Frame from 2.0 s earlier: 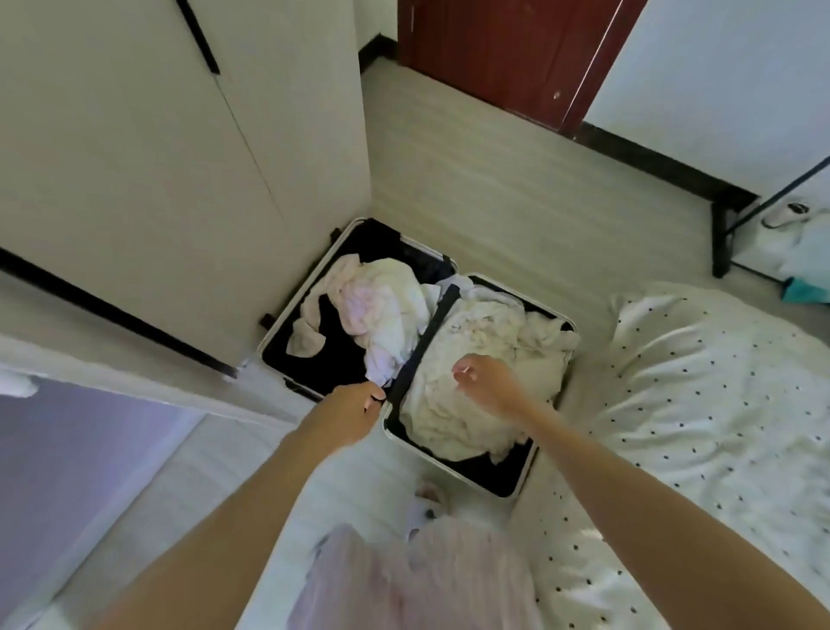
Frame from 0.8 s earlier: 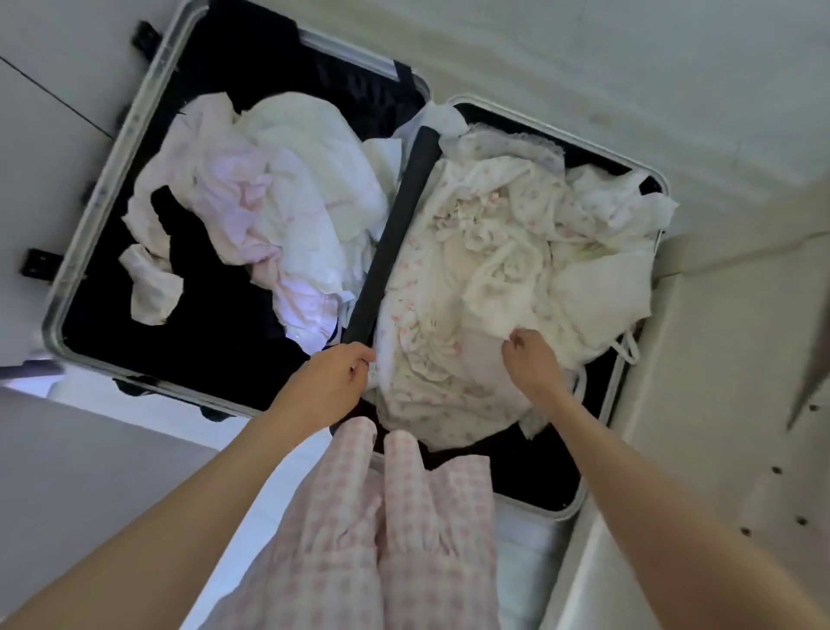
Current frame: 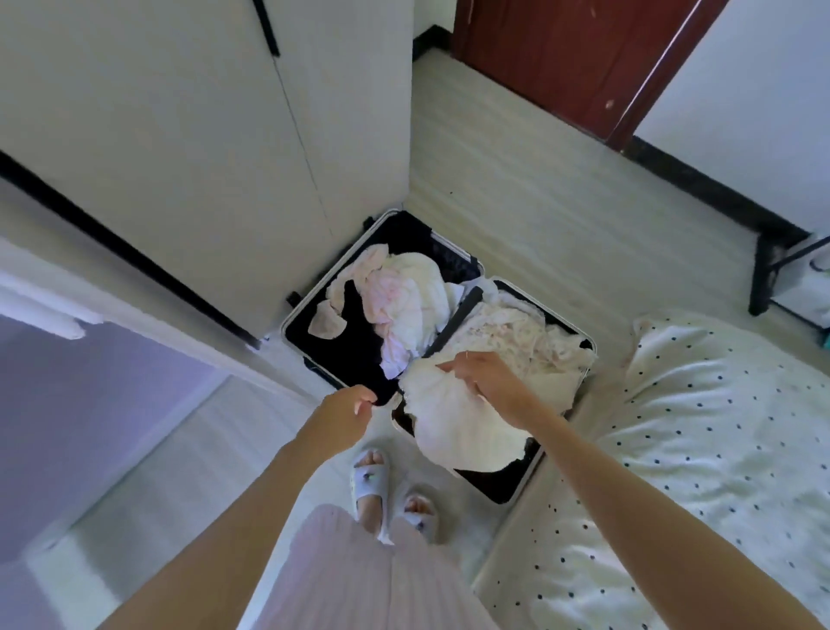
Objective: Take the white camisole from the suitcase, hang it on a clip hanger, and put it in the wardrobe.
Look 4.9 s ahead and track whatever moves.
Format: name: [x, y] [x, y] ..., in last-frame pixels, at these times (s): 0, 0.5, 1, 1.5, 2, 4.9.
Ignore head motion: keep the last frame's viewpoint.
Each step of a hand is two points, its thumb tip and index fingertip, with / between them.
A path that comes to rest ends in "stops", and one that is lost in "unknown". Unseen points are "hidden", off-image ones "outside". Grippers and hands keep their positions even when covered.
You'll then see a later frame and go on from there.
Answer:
white halter camisole: [460, 418] [121, 588] outside outside outside hidden
left hand: [364, 397]/[376, 394] [102, 507]/[43, 474] outside unknown
right hand: [456, 372]/[452, 385] [94, 473]/[113, 462] outside outside outside unknown

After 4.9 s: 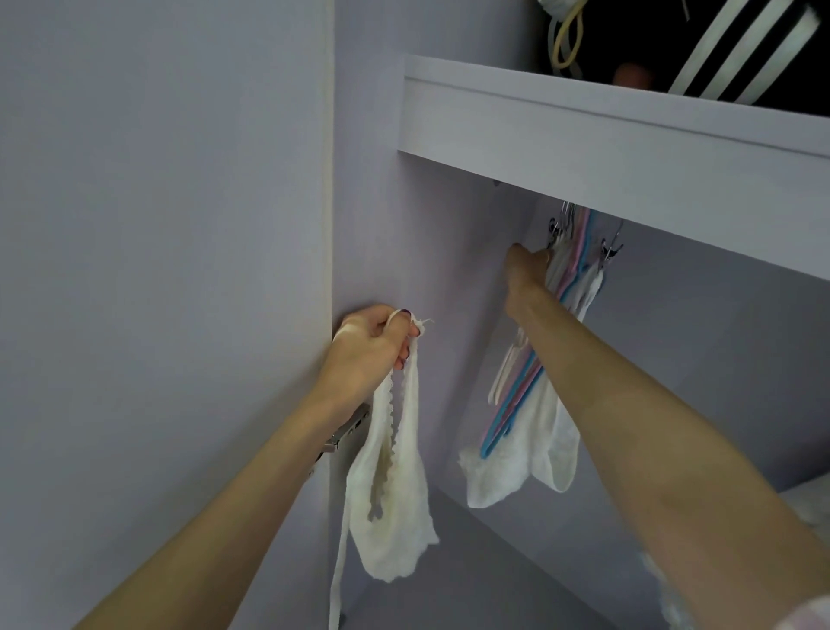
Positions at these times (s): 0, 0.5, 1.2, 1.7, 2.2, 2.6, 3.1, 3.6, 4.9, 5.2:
white halter camisole: [389, 500] [384, 496] [380, 494] [384, 501] [380, 512] [381, 508] [380, 511] [403, 498] [443, 420] [449, 411]
metal clip hanger: [555, 230] [533, 213] [523, 204] [525, 212] [524, 215] [532, 218] [524, 216] [536, 226] [514, 211] [516, 212]
left hand: [400, 312]/[416, 332] [397, 311]/[415, 334] [399, 311]/[416, 333] [398, 312]/[416, 334] [398, 317]/[416, 338] [400, 317]/[417, 337] [401, 316]/[418, 337] [465, 300]/[454, 319] [510, 220]/[516, 241] [508, 220]/[513, 236]
right hand: [530, 250]/[545, 261] [510, 212]/[532, 216] [512, 213]/[513, 209] [504, 214]/[504, 208] [529, 212]/[522, 214] [540, 222]/[530, 223] [530, 201]/[518, 210] [534, 236]/[549, 224] [555, 222]/[538, 213] [536, 234]/[535, 239]

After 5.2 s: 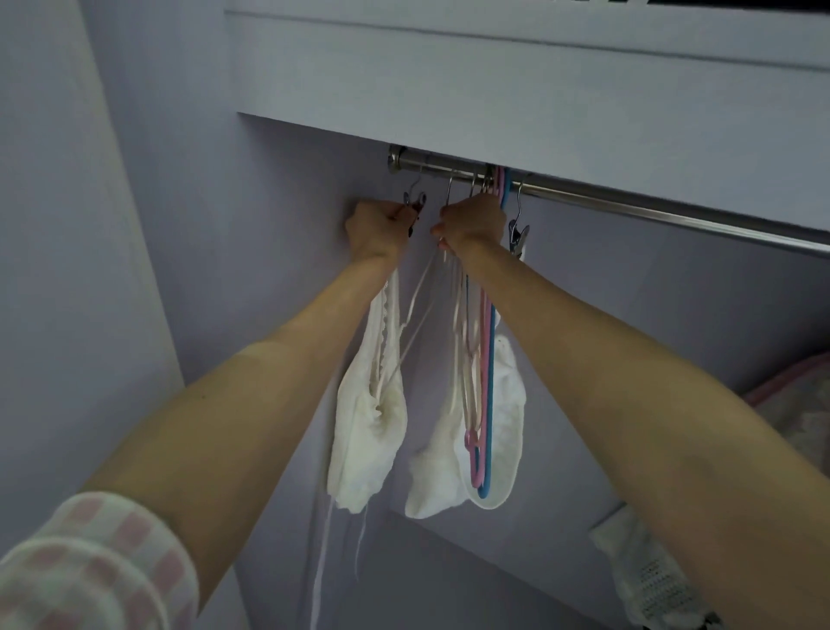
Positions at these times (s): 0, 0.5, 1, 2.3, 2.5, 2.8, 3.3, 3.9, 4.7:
white halter camisole: [367, 429] [377, 425] [332, 508] hidden hidden hidden hidden hidden outside
metal clip hanger: [414, 197] [429, 192] [417, 257] hidden hidden hidden hidden hidden [704, 363]
left hand: [408, 207]/[413, 223] [415, 215]/[428, 225] [408, 289]/[428, 283] outside outside outside outside outside [497, 409]/[473, 319]
right hand: [442, 222]/[440, 227] [451, 234]/[442, 239] [438, 274]/[436, 293] outside outside outside outside outside [615, 359]/[632, 364]

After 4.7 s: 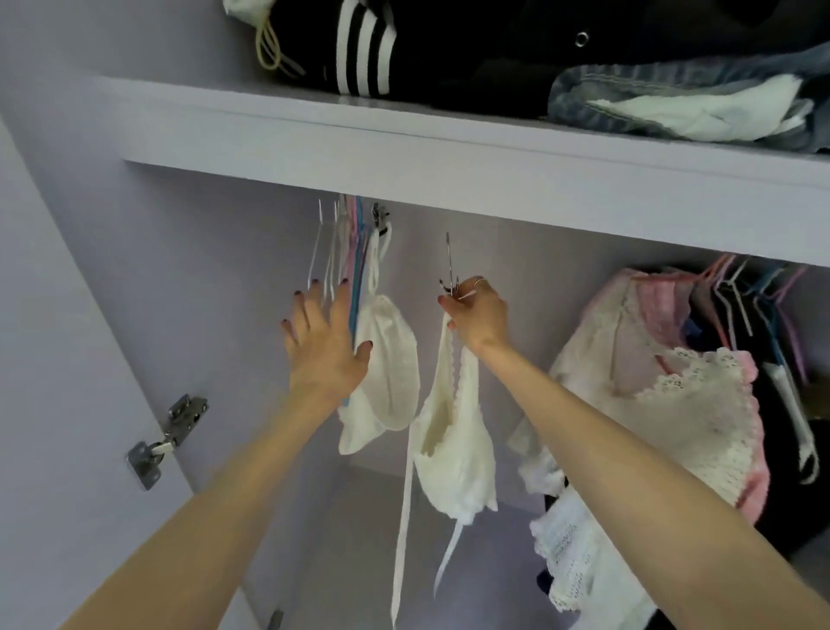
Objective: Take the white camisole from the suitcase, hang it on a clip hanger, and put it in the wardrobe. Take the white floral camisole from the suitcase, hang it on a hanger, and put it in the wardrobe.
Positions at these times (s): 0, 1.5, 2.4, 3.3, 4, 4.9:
white halter camisole: [454, 448] [417, 344] stops
metal clip hanger: [451, 286] [428, 224] stops
left hand: [366, 341]/[340, 282] [465, 495]/[480, 457] unknown
right hand: [441, 294]/[454, 296] [504, 526]/[494, 512] unknown

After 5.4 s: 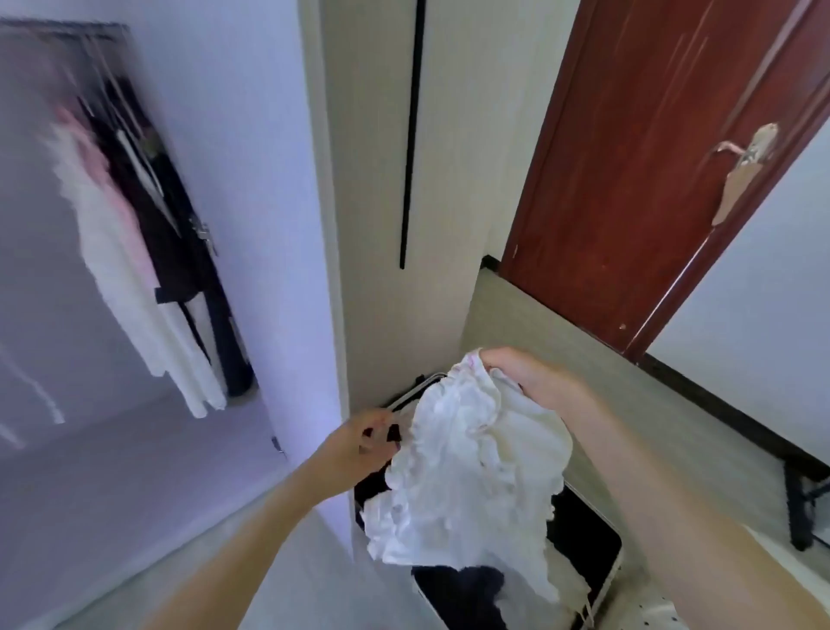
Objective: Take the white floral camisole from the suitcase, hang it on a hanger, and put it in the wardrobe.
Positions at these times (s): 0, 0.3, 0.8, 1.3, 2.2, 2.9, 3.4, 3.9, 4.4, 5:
white floral camisole: [467, 474] [308, 537] outside outside outside outside outside outside outside outside
left hand: [399, 443]/[404, 415] [239, 518]/[251, 500] outside outside outside outside outside outside outside outside
right hand: [468, 368]/[468, 379] [247, 388]/[250, 416] outside outside outside outside outside outside outside outside

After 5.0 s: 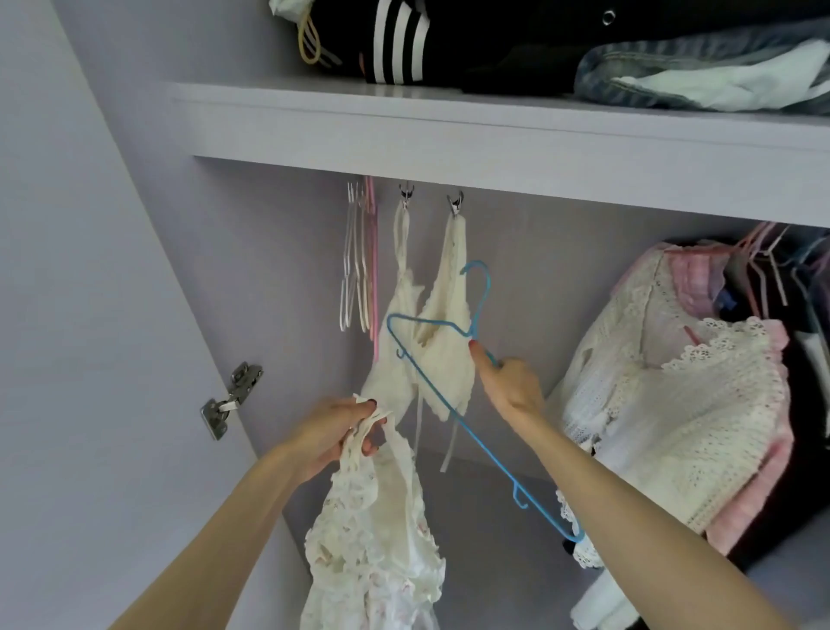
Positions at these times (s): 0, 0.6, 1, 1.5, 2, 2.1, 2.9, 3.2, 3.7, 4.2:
white floral camisole: [373, 539] [395, 560] [405, 557] [397, 545] [395, 528] [394, 527] [443, 493] [479, 515] [515, 540] [551, 588]
blue hanger: [467, 390] [483, 406] [515, 429] [526, 424] [524, 448] [522, 447] [590, 423] [570, 413] [554, 406] [582, 443]
left hand: [376, 406]/[385, 425] [396, 419]/[396, 446] [391, 412]/[394, 432] [377, 402]/[383, 411] [393, 387]/[397, 401] [399, 389]/[403, 401] [426, 387]/[456, 385] [448, 431]/[487, 437] [482, 438]/[485, 441] [603, 498]/[607, 485]
right hand: [473, 342]/[491, 385] [520, 359]/[527, 411] [541, 399]/[534, 420] [556, 376]/[544, 409] [538, 387]/[541, 415] [537, 387]/[540, 413] [585, 332]/[584, 354] [615, 342]/[609, 357] [615, 344]/[616, 349] [587, 332]/[592, 339]

